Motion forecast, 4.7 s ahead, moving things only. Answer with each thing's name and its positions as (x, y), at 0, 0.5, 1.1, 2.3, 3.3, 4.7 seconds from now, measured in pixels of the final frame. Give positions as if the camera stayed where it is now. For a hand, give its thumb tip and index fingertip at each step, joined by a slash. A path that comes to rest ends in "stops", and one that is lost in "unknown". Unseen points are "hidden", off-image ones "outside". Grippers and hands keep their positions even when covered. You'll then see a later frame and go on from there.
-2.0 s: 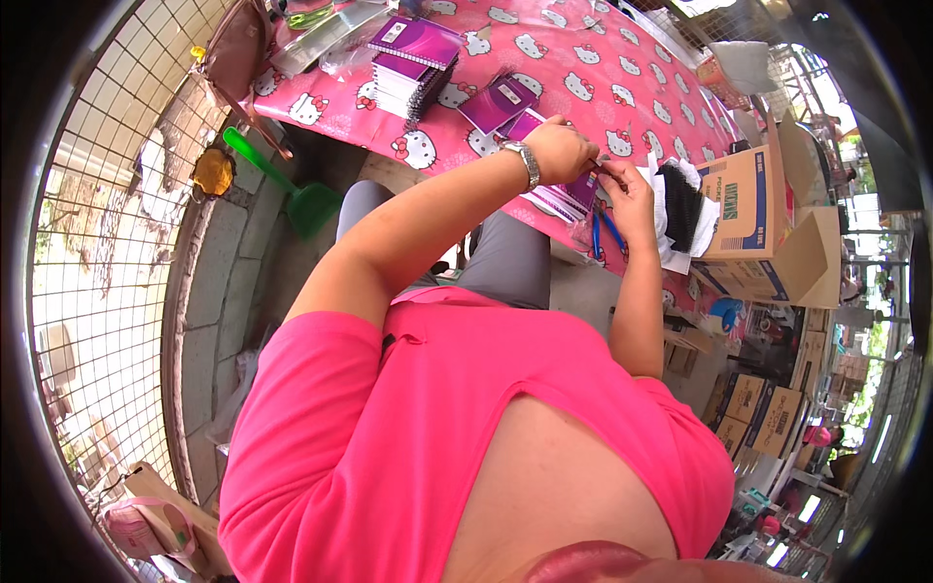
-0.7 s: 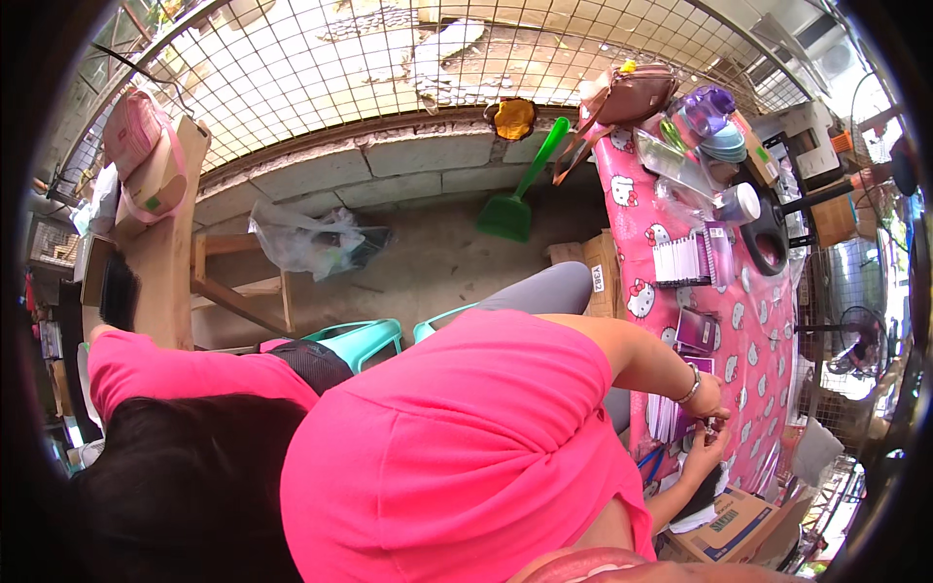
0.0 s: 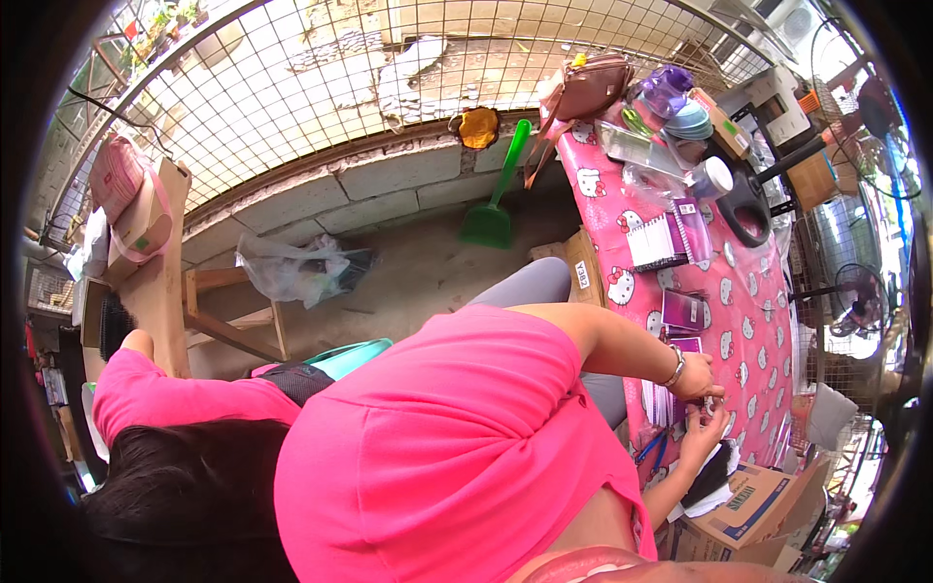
purple notebook: (685, 379) (684, 379) (687, 380) (685, 397) (687, 401) (715, 408)
left hand: (696, 399)/(709, 394) (696, 408)/(698, 400) (697, 390)/(702, 379) (690, 386)/(701, 379) (696, 397)/(704, 385) (707, 383)/(713, 373)
right hand: (704, 402)/(716, 398) (705, 411)/(707, 409) (703, 400)/(709, 399) (689, 410)/(698, 411) (725, 427)/(731, 396) (710, 408)/(716, 403)

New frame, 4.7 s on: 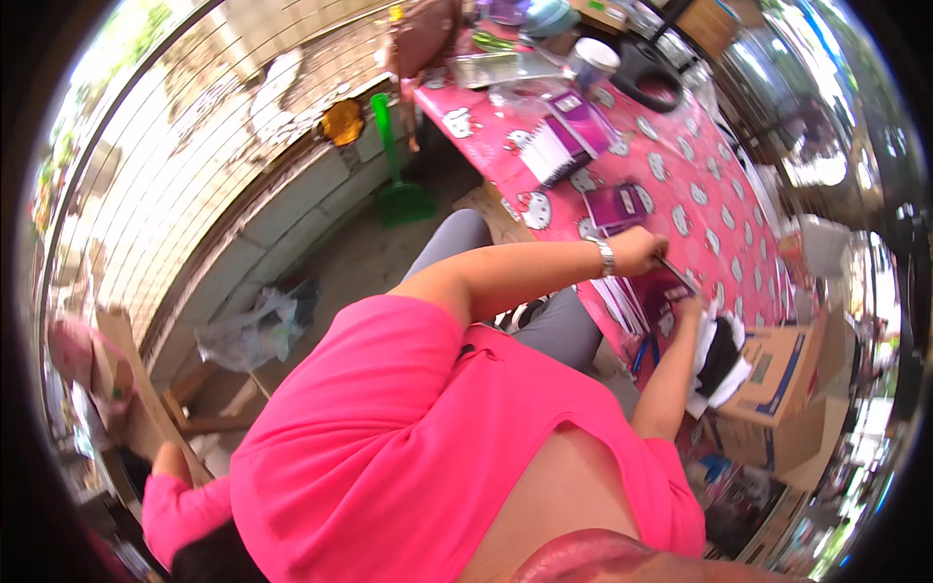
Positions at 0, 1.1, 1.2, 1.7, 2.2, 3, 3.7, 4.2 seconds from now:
blue-handled pliers: (644, 351) (653, 269) (653, 269) (664, 268) (678, 320) (686, 316) stops
purple notebook: (668, 284) (652, 269) (652, 269) (652, 268) (619, 215) (598, 199) stops
black spiral coil: hidden hidden hidden hidden hidden hidden (701, 327) (657, 296)
left hand: (649, 261)/(651, 248) (621, 258)/(622, 250) (620, 259)/(623, 250) (617, 262)/(624, 255) (653, 195)/(654, 188) (629, 273)/(640, 260) (639, 277)/(647, 271) (640, 288)/(644, 280)
right hand: (672, 274)/(676, 265) (623, 279)/(643, 268) (620, 280)/(636, 271) (622, 282)/(632, 278) (649, 329)/(658, 331) (699, 333)/(706, 331) (710, 330)/(710, 322) (663, 303)/(659, 291)

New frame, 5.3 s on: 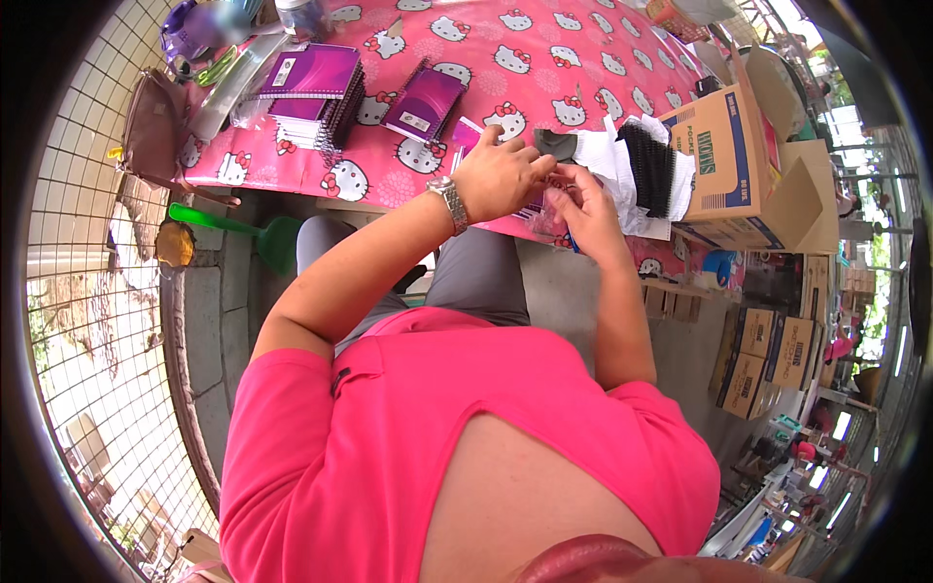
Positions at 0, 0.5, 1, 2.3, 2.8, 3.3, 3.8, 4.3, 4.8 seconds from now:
blue-handled pliers: (573, 240) (573, 240) (573, 240) (573, 240) (575, 226) (500, 174) (575, 191) (577, 220) (577, 220)
grey-green rubber pad: (555, 144) (545, 139) (562, 174) (536, 124) (564, 161) stops
purple notebook: (499, 168) (501, 166) (508, 168) (508, 167) (528, 163) (530, 150) (473, 87) (430, 101) (430, 101)
black spiral coil: (557, 179) (550, 180) (543, 180) (526, 154) (535, 133) (530, 135) hidden hidden hidden
left hand: (536, 186)/(543, 165) (539, 178)/(539, 153) (532, 192)/(530, 160) (498, 148)/(496, 129) (499, 140)/(493, 129) (492, 150)/(486, 140) (445, 96)/(440, 92) (512, 197)/(517, 177) (513, 173)/(522, 162)
right hand: (556, 184)/(553, 168) (537, 142)/(553, 128) (572, 188)/(551, 166) (536, 138)/(530, 124) (568, 226)/(588, 208) (500, 188)/(518, 153) (561, 196)/(575, 183) (642, 157)/(651, 154) (600, 186)/(590, 165)

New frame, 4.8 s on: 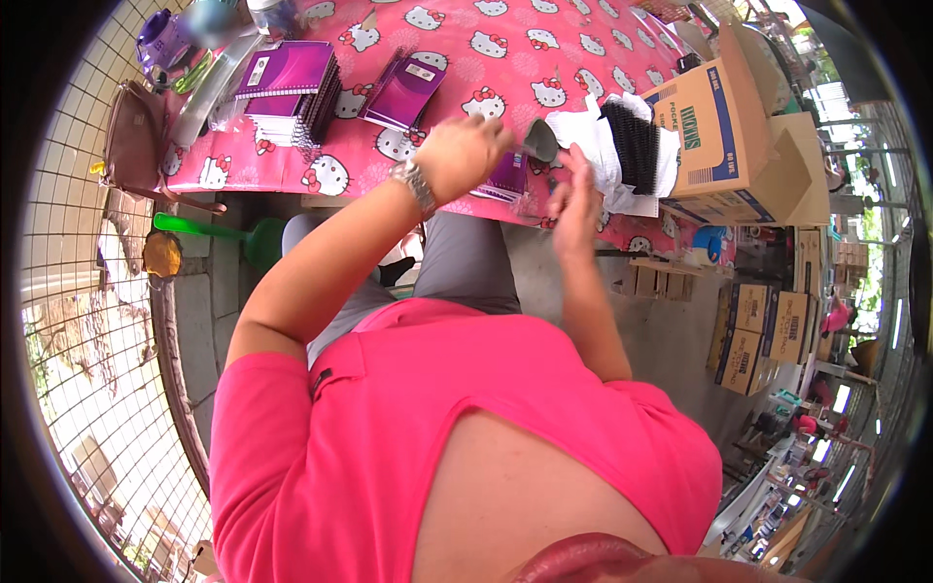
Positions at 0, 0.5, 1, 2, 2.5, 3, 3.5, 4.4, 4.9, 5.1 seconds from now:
blue-handled pliers: (561, 200) (561, 200) (561, 200) (561, 200) (561, 200) (561, 200) (561, 200) (534, 186) (477, 182) (537, 186)
grey-green rubber pad: (541, 141) (541, 141) (541, 141) (543, 130) (542, 150) (547, 149) (501, 124) (529, 136) stops
purple notebook: (493, 168) (484, 157) (478, 159) (479, 153) (482, 157) (486, 162) (481, 157) (495, 150) (499, 137) (477, 82)
black spiral coil: (560, 169) (530, 154) (525, 157) (524, 178) (530, 194) (519, 162) (506, 143) (509, 120) (504, 120) (490, 86)
left hand: (493, 156)/(501, 144) (490, 153)/(498, 143) (501, 158)/(501, 145) (504, 169)/(497, 138) (503, 174)/(497, 142) (495, 158)/(491, 133) (478, 138)/(479, 118) (472, 133)/(467, 123) (468, 138)/(468, 126) (457, 86)/(460, 74)
right hand: (582, 163)/(571, 144) (541, 160)/(531, 147) (529, 164)/(520, 150) (538, 149)/(536, 127) (560, 172)/(529, 148) (563, 155)/(529, 132) (533, 134)/(497, 119) (524, 190)/(540, 165) (488, 169)/(475, 163) (532, 170)/(538, 154)

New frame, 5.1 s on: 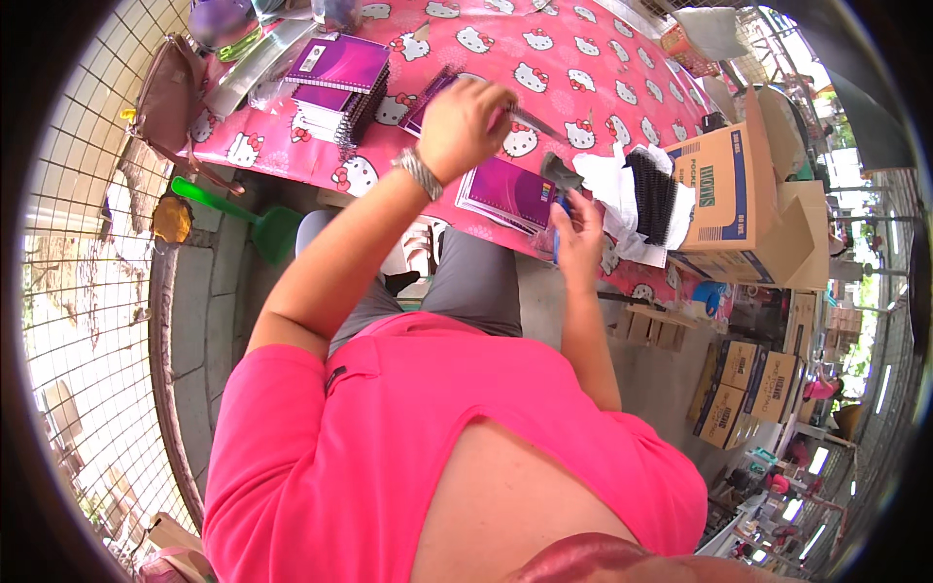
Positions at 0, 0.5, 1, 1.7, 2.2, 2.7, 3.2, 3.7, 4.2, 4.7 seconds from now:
blue-handled pliers: (560, 223) (565, 244) stops
grey-green rubber pad: (560, 172) (560, 172) (560, 172) (560, 172) (560, 172) (560, 172) (560, 172) (563, 202) (556, 190) (567, 179)
purple notebook: (525, 117) (458, 94) (449, 103) stops
black spiral coil: hidden hidden (639, 182) (560, 191) (557, 193) (562, 199) (581, 208) (559, 220) (569, 226) (546, 185)
left hand: (502, 115)/(508, 104) (452, 119)/(461, 104) (503, 219)/(512, 212) (533, 185)/(531, 172) (532, 183)/(528, 174) (538, 203)/(547, 187) (536, 206)/(541, 190) (524, 200)/(521, 171) (528, 199)/(525, 172) (519, 176)/(518, 147)
right hand: (556, 207)/(563, 192) (649, 190)/(657, 188) (635, 177)/(644, 181) (562, 195)/(564, 183) (553, 201)/(563, 189) (555, 214)/(569, 193) (561, 159)/(574, 155) (586, 208)/(557, 180) (583, 209)/(558, 172) (581, 190)/(558, 154)

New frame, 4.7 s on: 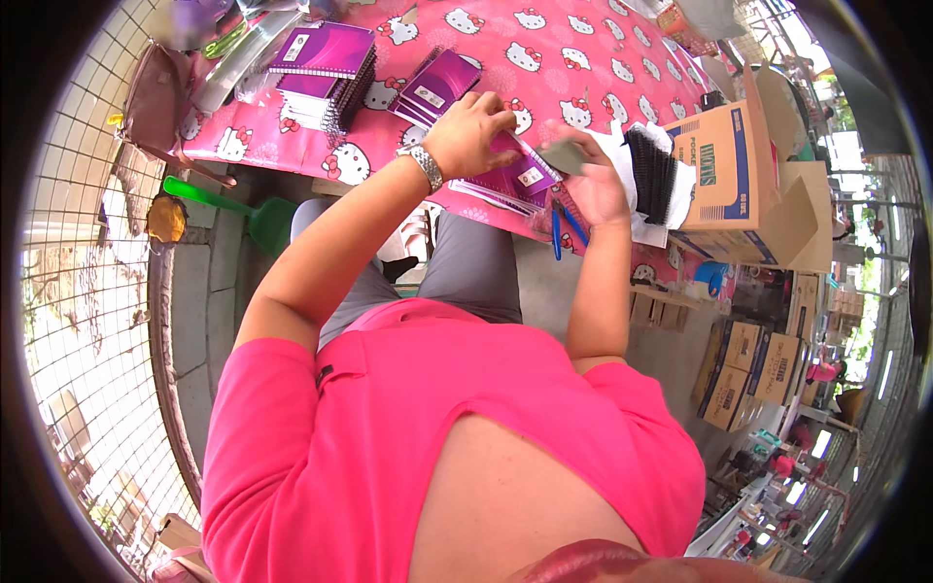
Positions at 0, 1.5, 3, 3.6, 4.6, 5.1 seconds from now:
blue-handled pliers: (563, 224) (558, 221) (575, 210) stops
purple notebook: (515, 169) (517, 158) (443, 85) stops
black spiral coil: (542, 163) (532, 128) hidden hidden hidden hidden
black spiral coil: hidden hidden hidden (672, 152) (555, 179) (562, 177)
left hand: (515, 156)/(513, 126) (504, 131)/(491, 120) (434, 96)/(427, 79) (513, 179)/(527, 171) (532, 175)/(527, 161) (533, 183)/(547, 168)
right hand: (579, 168)/(554, 131) (559, 220)/(575, 206) (601, 185)/(611, 178) (667, 153)/(673, 151) (552, 187)/(558, 169) (554, 192)/(561, 167)

